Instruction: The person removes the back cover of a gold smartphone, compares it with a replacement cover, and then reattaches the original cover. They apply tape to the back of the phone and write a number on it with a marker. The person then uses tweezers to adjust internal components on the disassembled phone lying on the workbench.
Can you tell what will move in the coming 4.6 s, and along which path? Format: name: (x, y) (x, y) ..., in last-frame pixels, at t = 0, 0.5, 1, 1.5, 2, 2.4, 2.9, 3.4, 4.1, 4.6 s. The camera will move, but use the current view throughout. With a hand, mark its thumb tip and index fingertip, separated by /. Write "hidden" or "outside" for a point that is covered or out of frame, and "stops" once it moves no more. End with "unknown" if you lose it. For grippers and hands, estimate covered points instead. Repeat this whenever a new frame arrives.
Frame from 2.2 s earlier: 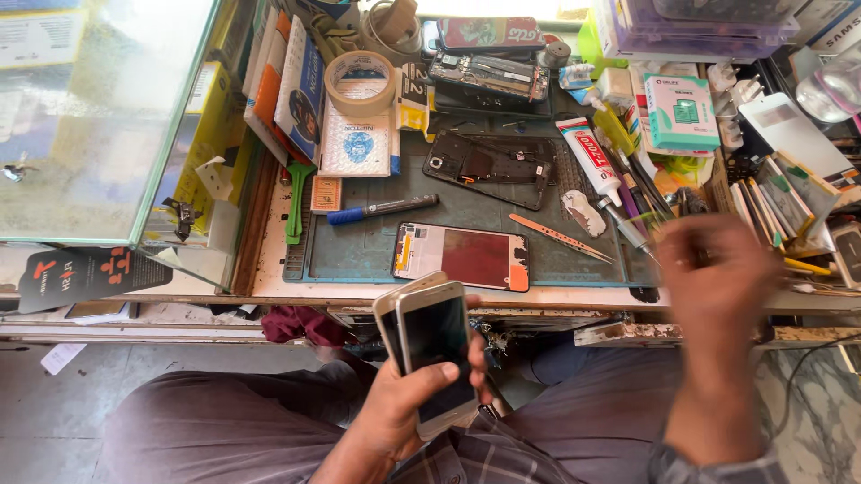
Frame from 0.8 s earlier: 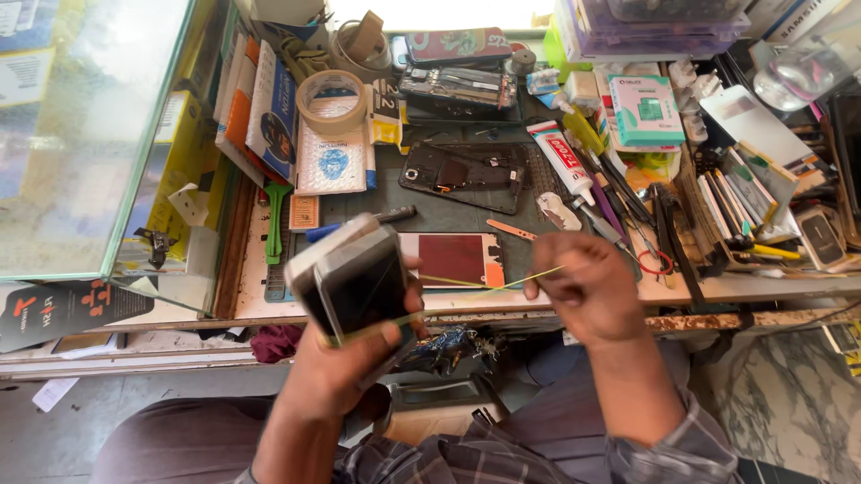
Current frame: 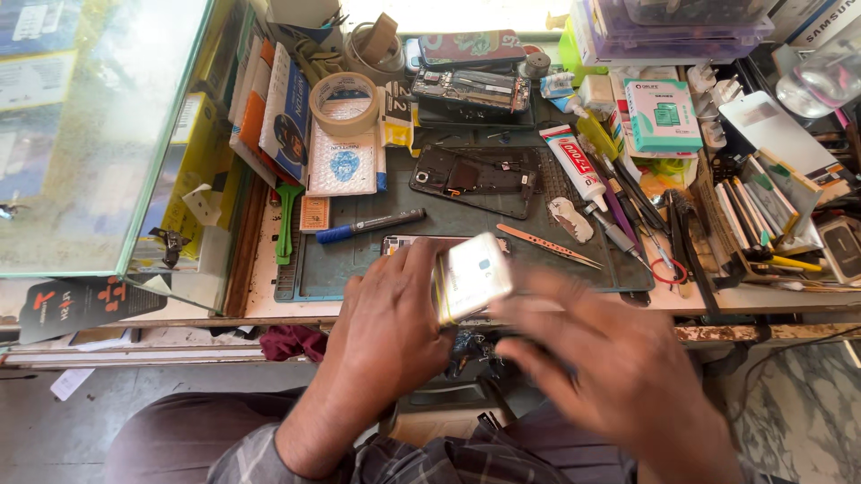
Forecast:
stack of gold smartphones: (464, 280) (649, 115) (678, 103) (667, 106) stops
yellow-green rubber band: (443, 286) (655, 124) (680, 104) (667, 107) stops
metal tweezers: (546, 245) (546, 245) (546, 245) (546, 245) (530, 241) (553, 236) (548, 228) (521, 235) (497, 241) (472, 234)
left hand: (442, 328)/(442, 246) (413, 272)/(410, 200) (412, 337)/(416, 295) (406, 342)/(407, 304) (400, 308)/(394, 275) (441, 301)/(416, 240) (445, 297)/(397, 222) (448, 299)/(405, 234) stops
right hand: (502, 350)/(490, 308) (666, 141)/(683, 134) (687, 111)/(716, 99) (648, 117)/(699, 84) (562, 257)/(556, 235) (547, 246)/(568, 234) (550, 247)/(559, 237) (535, 253)/(537, 248) (527, 260)/(531, 251) (520, 252)/(521, 242)

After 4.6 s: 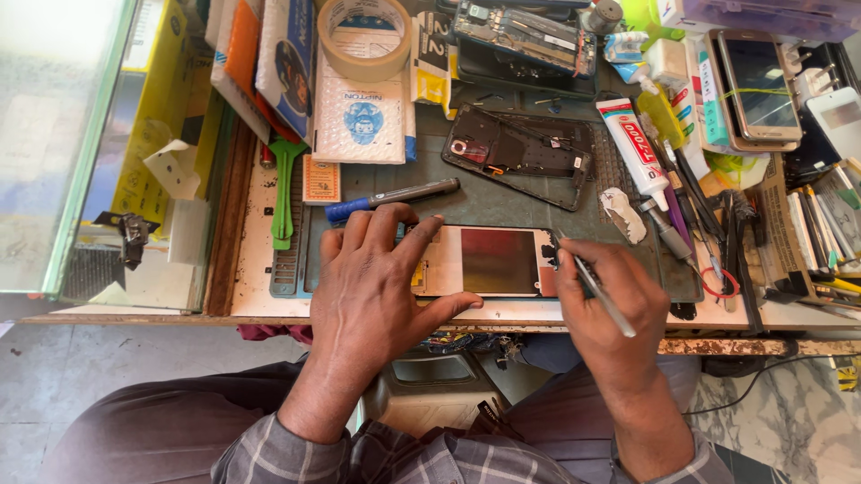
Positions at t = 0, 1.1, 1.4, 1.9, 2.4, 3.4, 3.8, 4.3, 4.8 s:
metal tweezers: (593, 284) (651, 301) (664, 301) (647, 293) (631, 273) (621, 266) (622, 258) (531, 255) (469, 248)
left hand: (474, 304)/(432, 220) (471, 308)/(429, 219) (472, 312)/(428, 213) (472, 310)/(433, 221) (471, 308)/(430, 220) (472, 310)/(432, 221) (472, 313)/(429, 220) (447, 320)/(401, 184) (403, 318)/(357, 254)
right hand: (566, 254)/(572, 243) (601, 274)/(601, 266) (620, 274)/(620, 262) (592, 265)/(593, 247) (578, 242)/(581, 234) (569, 241)/(571, 231) (564, 237)/(567, 225) (480, 243)/(483, 222) (431, 244)/(431, 223)

